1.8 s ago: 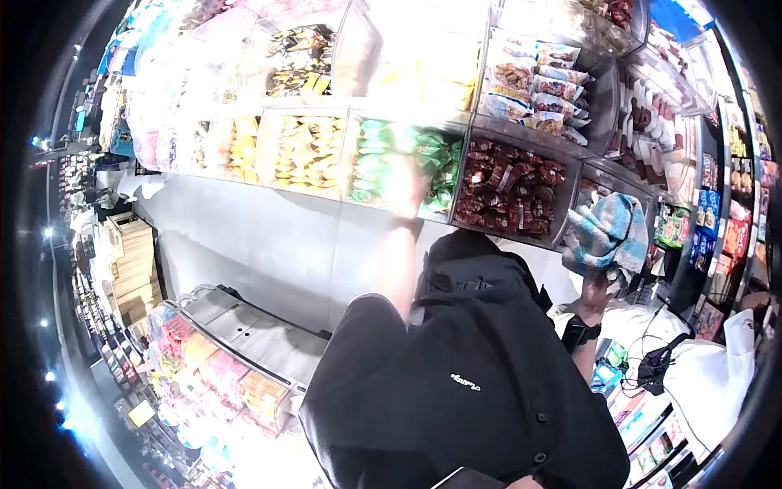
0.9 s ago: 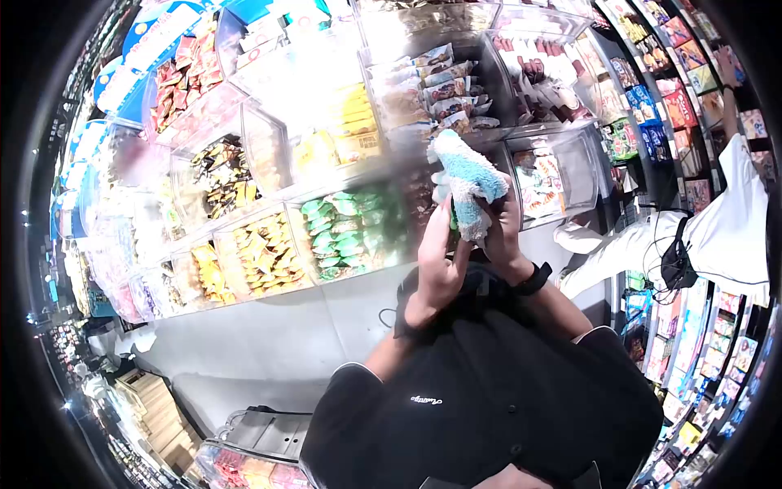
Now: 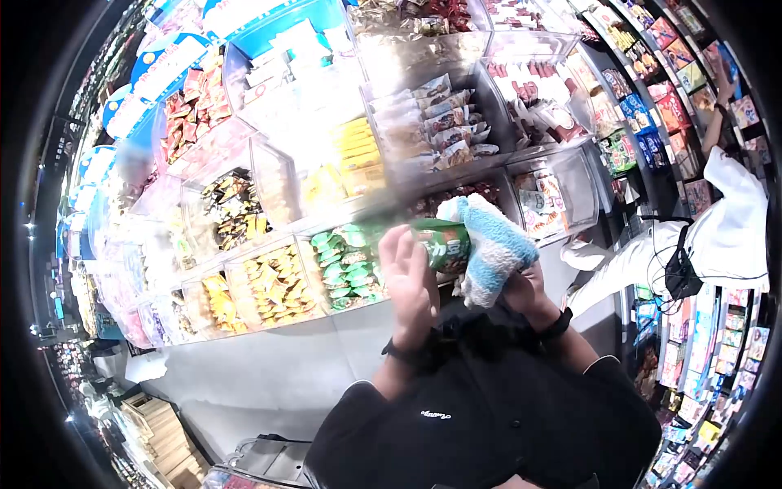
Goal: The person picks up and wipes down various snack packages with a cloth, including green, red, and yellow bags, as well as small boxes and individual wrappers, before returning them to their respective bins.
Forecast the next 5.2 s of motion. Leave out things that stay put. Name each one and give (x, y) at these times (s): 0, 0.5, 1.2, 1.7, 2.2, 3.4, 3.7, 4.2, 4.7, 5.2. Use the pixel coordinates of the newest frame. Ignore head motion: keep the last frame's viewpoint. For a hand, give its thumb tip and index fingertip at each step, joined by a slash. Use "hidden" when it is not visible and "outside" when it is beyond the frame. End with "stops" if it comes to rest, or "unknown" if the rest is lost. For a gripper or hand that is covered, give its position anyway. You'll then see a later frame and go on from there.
blue and white striped cloth: (491, 244) (462, 247) (508, 225) (585, 210) (623, 199) (594, 202) (569, 174) (609, 188) (598, 181) (601, 189)
green snack packet: (440, 246) (425, 236) (361, 246) hidden hidden hidden hidden hidden hidden hidden
white sachet with green label: (540, 202) (540, 202) hidden hidden (557, 192) (614, 161) (634, 164) (618, 182) (593, 194) (549, 192)
left hand: (413, 243)/(405, 230) (440, 258)/(421, 235) (374, 251)/(349, 249) (365, 251)/(343, 248) (549, 209)/(541, 205) (603, 193)/(602, 189) (619, 213)/(625, 186) (614, 200)/(592, 183) (589, 211)/(576, 200) (550, 204)/(535, 197)
right hand: (498, 266)/(493, 241) (468, 278)/(468, 245) (519, 254)/(514, 232) (581, 254)/(587, 241) (624, 229)/(626, 218) (611, 221)/(604, 207) (600, 223)/(591, 204) (607, 196)/(594, 179) (611, 197)/(604, 184) (625, 203)/(614, 194)

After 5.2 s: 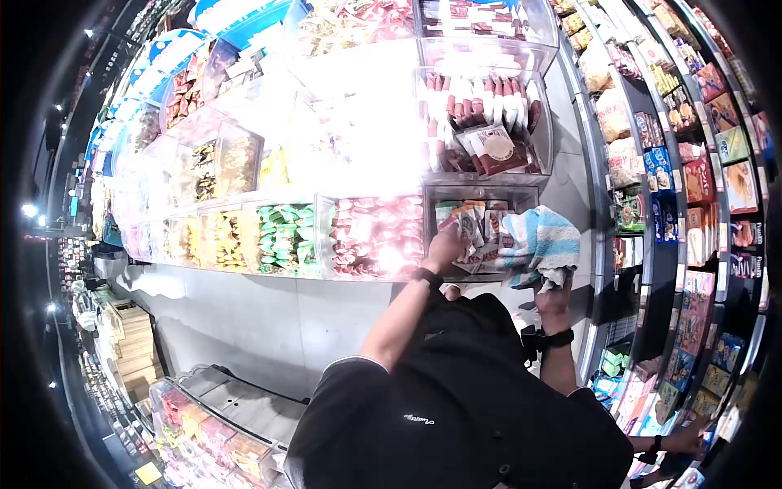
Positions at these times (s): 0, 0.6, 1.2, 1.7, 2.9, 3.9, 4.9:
blue and white striped cloth: (540, 243) (545, 247) (537, 241) (549, 229) (522, 210) (494, 236) (562, 249)
maroon and white snack packet: (494, 148) (491, 143) (490, 211) (485, 223) (494, 221) (465, 208) (490, 134)
left hand: (469, 240)/(458, 228) (494, 169)/(500, 153) (456, 207)/(468, 204) (490, 237)/(479, 220) (510, 253)/(500, 215) (471, 228)/(489, 213) (497, 151)/(491, 118)
right hand: (568, 269)/(555, 254) (557, 270)/(551, 254) (521, 272)/(535, 247) (556, 251)/(558, 227) (524, 234)/(529, 216) (500, 260)/(505, 235) (583, 262)/(588, 245)

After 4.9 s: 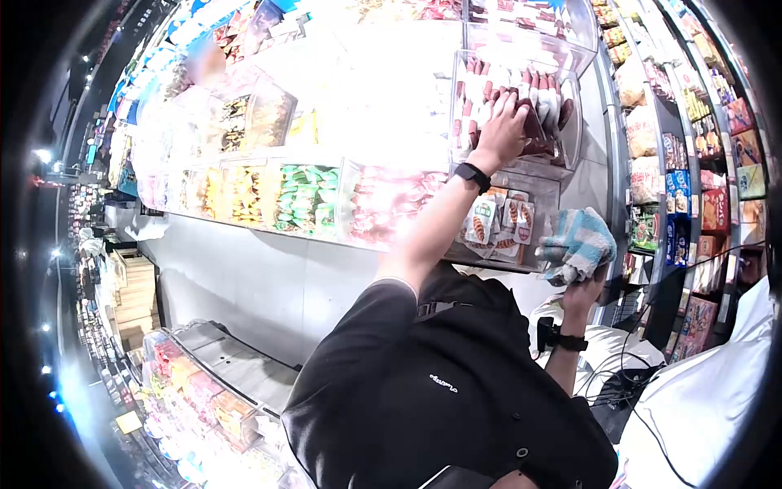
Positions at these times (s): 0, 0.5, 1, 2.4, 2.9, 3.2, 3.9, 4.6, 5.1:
blue and white striped cloth: (577, 244) (562, 233) (521, 228) (334, 173) (361, 182) (367, 184) (322, 161) (426, 255) (430, 265)
white printed snack wrapper: hidden hidden hidden (333, 167) (352, 170) (344, 168) (335, 156) (377, 79) (380, 79)
left hand: (527, 140)/(526, 107) (409, 150)/(395, 131) (375, 104)/(350, 92) (290, 176)/(317, 146) (321, 177)/(339, 154) (311, 150)/(338, 152) (306, 160)/(335, 150) (360, 89)/(363, 84) (366, 199)/(370, 191)
right hand: (595, 260)/(601, 245) (579, 248)/(587, 234) (543, 249)/(549, 233) (331, 188)/(344, 173) (354, 193)/(367, 180) (370, 198)/(382, 179) (327, 188)/(325, 169) (429, 267)/(441, 256) (438, 274)/(451, 267)

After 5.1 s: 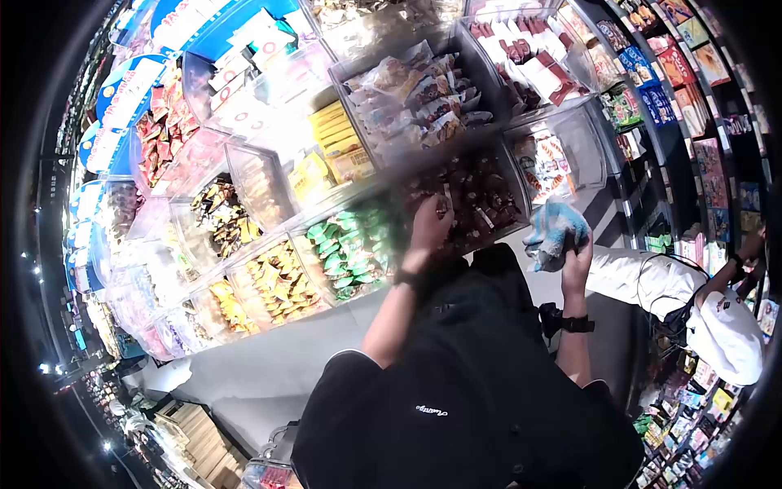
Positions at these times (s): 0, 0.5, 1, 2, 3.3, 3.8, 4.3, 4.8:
blue and white striped cloth: (556, 232) (541, 221) (519, 218) (547, 213) (583, 228) (548, 248) (545, 241) (546, 238)
dark red peanut packet: hidden hidden (442, 209) (447, 209) (510, 233) (538, 266) (528, 254) (526, 245)
left hand: (449, 209)/(445, 198) (460, 203)/(438, 174) (437, 211)/(446, 188) (446, 201)/(445, 196) (510, 227)/(502, 213) (565, 278)/(524, 212) (551, 266)/(517, 214) (540, 267)/(519, 213)
right hand: (569, 235)/(574, 222) (556, 228)/(562, 208) (533, 233)/(541, 209) (566, 215)/(562, 197) (600, 234)/(596, 216) (556, 270)/(563, 253) (551, 259)/(555, 237) (549, 253)/(554, 235)

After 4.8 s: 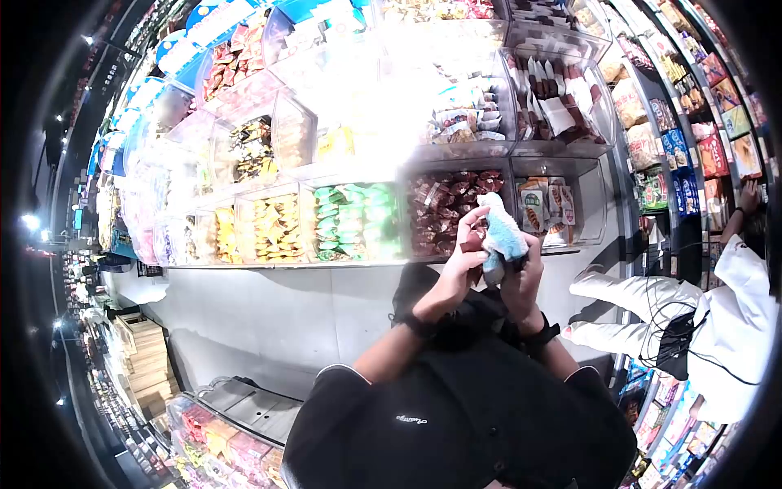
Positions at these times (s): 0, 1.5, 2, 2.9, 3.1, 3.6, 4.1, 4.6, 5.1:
blue and white striped cloth: (502, 236) (545, 222) (529, 237) (530, 232) (534, 230) (553, 222) (556, 225) (558, 238) (538, 223)
dark red peanut packet: (479, 232) (497, 233) (498, 241) (499, 245) (505, 244) (500, 246) (500, 237) (464, 203) (443, 222)
left hand: (484, 253)/(483, 205) (478, 216)/(493, 206) (489, 228)/(498, 220) (520, 276)/(502, 205) (520, 272)/(511, 208) (488, 240)/(495, 217) (497, 240)/(496, 210) (463, 215)/(456, 202) (422, 224)/(413, 214)
right hand: (502, 252)/(511, 235) (548, 236)/(556, 217) (526, 254)/(534, 237) (532, 253)/(542, 235) (535, 245)/(546, 229) (558, 237)/(572, 216) (562, 240)/(581, 218) (567, 248)/(576, 232) (554, 229)/(561, 212)

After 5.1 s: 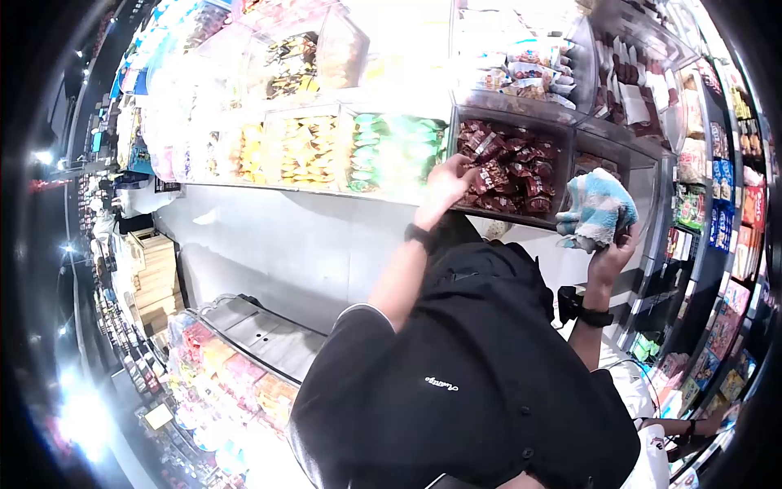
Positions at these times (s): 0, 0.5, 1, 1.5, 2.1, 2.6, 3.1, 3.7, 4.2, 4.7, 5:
blue and white striped cloth: (596, 209) (564, 183) (488, 160) (403, 110) (426, 114) (412, 124) (411, 130) (421, 131) (498, 178) (495, 179) (487, 185)
green snack packet: hidden hidden (341, 116) (351, 115) (372, 108) (344, 99) (343, 112) (372, 122) (394, 141) hidden hidden
left hand: (474, 174)/(464, 161) (403, 150)/(382, 133) (327, 125)/(344, 98) (353, 143)/(350, 103) (368, 140)/(359, 101) (335, 104)/(357, 90) (335, 116)/(350, 91) (373, 146)/(371, 103) (390, 154)/(398, 131) (339, 126)/(336, 113) (317, 157)/(295, 150)
right hand: (610, 221)/(620, 206) (564, 225)/(579, 212) (469, 192)/(484, 175) (377, 156)/(392, 126) (390, 156)/(420, 121) (380, 160)/(402, 128) (380, 164)/(393, 134) (407, 171)/(424, 145) (518, 222)/(511, 197) (517, 221)/(512, 191) (508, 225)/(501, 197)

